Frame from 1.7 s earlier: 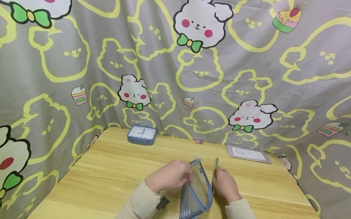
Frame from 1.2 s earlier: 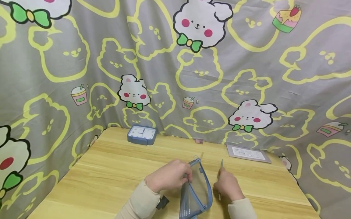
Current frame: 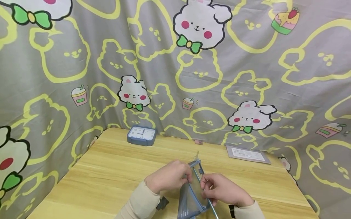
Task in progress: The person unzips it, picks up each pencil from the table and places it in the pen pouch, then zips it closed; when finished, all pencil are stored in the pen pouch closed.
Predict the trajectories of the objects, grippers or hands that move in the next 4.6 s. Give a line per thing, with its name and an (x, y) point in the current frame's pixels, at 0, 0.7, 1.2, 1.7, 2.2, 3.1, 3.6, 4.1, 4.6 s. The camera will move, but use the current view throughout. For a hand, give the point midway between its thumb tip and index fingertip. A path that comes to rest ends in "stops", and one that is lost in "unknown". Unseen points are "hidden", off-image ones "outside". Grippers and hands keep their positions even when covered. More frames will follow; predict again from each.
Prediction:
pale yellow pencil: (197, 156) (197, 156) (197, 156) (197, 156) (197, 156) (206, 178) (217, 177) (214, 175) (206, 192)
right hand: (202, 195) (198, 188) (194, 189) (202, 180) (205, 176) (212, 186) (220, 179) (210, 173) (200, 190)

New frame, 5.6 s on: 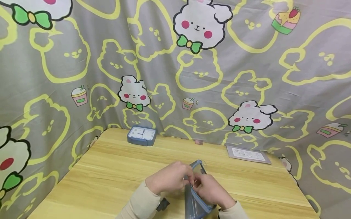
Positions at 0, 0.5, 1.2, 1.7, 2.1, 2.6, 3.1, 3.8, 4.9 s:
blue mesh pen pouch: (196, 196) (200, 195) (195, 191) (207, 202) (198, 198) (194, 195) (202, 200) (193, 194) hidden
left hand: (191, 184) (194, 188) (195, 182) (194, 198) unknown
right hand: (192, 188) (208, 171) (218, 185) (231, 200) (224, 202) (223, 204) (228, 204) (223, 201) unknown

